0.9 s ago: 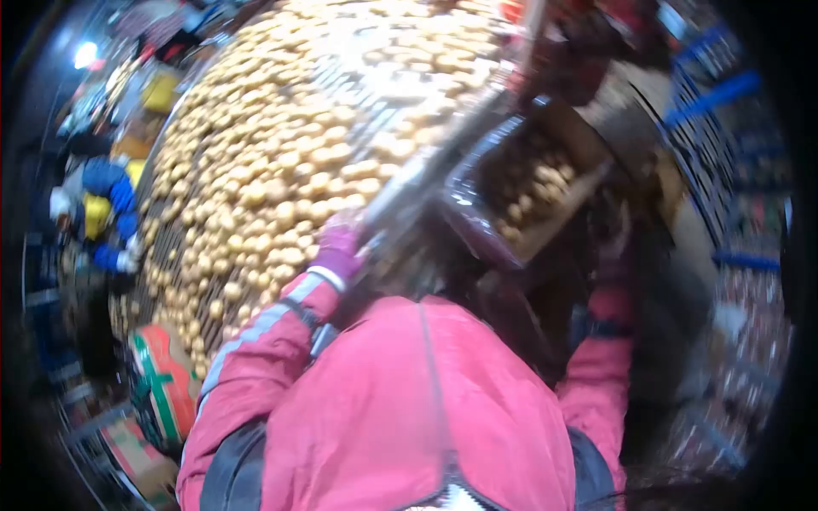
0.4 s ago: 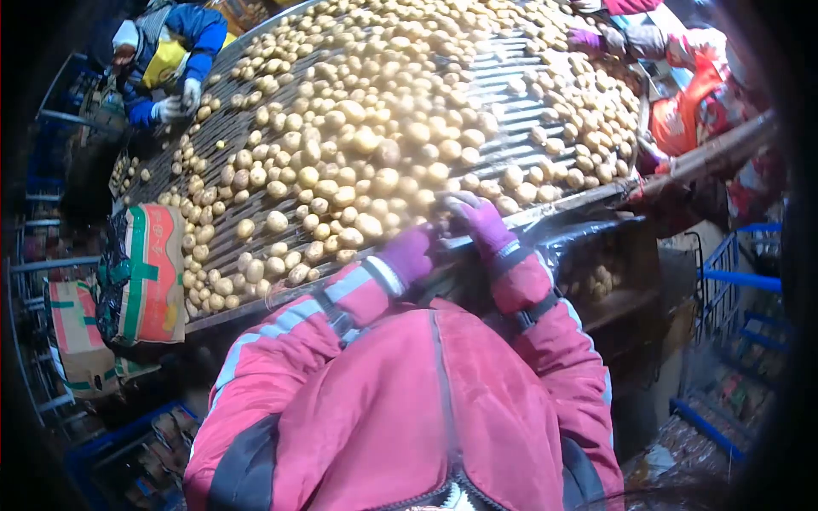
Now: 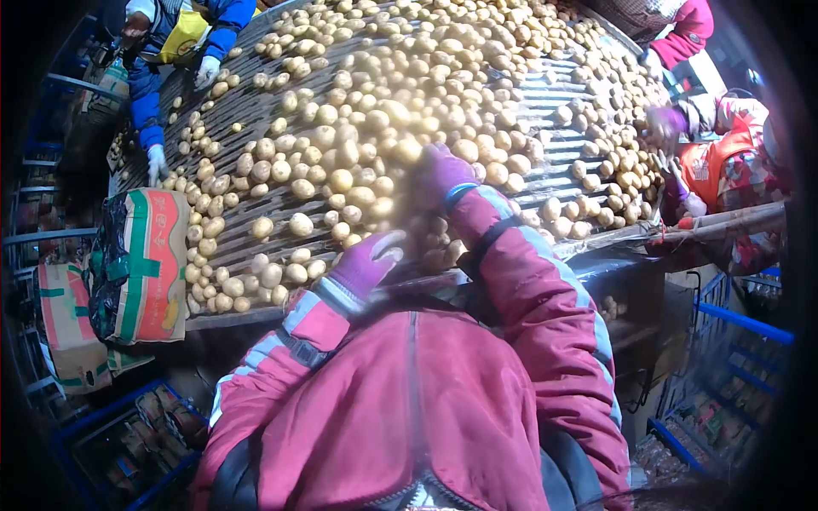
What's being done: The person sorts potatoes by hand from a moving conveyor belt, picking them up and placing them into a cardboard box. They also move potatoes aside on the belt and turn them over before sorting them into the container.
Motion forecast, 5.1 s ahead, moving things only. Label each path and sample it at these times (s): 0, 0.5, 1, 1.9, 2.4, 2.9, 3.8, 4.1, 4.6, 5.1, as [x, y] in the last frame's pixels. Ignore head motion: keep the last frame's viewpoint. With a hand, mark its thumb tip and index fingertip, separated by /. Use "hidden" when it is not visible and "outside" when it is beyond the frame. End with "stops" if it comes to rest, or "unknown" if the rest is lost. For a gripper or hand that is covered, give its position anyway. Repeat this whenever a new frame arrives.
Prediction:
brownish round potato: [419, 179] [476, 231] [559, 362] hidden hidden hidden hidden hidden hidden hidden
yellow oval potato: hidden hidden hidden hidden [417, 149] [423, 141] [544, 294] [625, 387] hidden hidden
tan round potato: hidden hidden hidden hidden hidden hidden [540, 330] [607, 403] hidden hidden
left hand: [397, 255]/[401, 235] [455, 240]/[459, 212] [529, 325]/[539, 313] [499, 316]/[504, 306] [365, 221]/[368, 206] [423, 151]/[421, 135] [527, 301]/[539, 263] [540, 311]/[547, 286] [497, 294]/[507, 287] [393, 128]/[400, 100]
right hand: [420, 174]/[427, 163] [477, 238]/[468, 222] [580, 354]/[559, 346] [574, 325]/[576, 309] [472, 183]/[483, 163] [417, 205]/[417, 182] [554, 301]/[534, 286] [631, 388]/[629, 375] [609, 303]/[603, 289] [497, 225]/[490, 214]

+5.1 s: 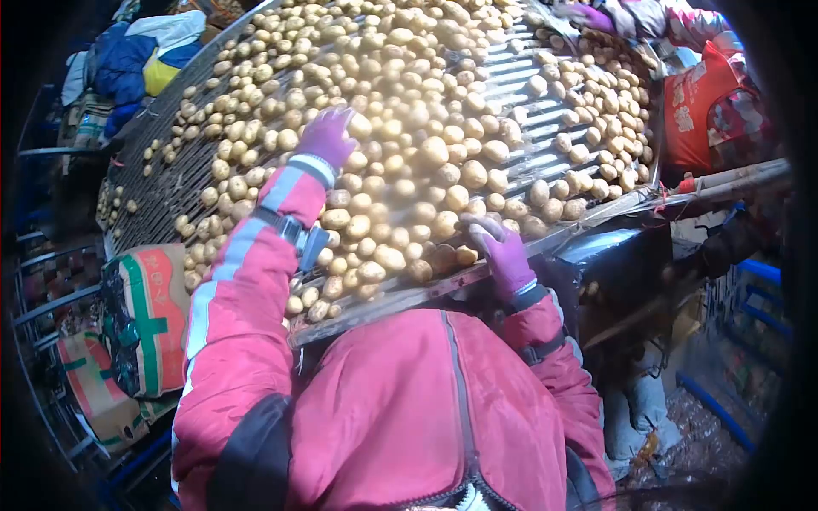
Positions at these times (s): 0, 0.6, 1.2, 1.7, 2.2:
large pale oblong potato: [355, 125] [327, 166] [366, 247] [409, 267] [536, 302]
small yellow potato: hidden hidden [447, 173] [549, 268] hidden
left hand: [354, 142]/[354, 111] [308, 149]/[336, 149] [355, 214]/[387, 230] [401, 228]/[432, 241] [546, 268]/[545, 283]
right hand: [476, 231]/[468, 218] [427, 141]/[421, 129] [456, 184]/[462, 172] [555, 244]/[549, 226] [606, 313]/[617, 290]

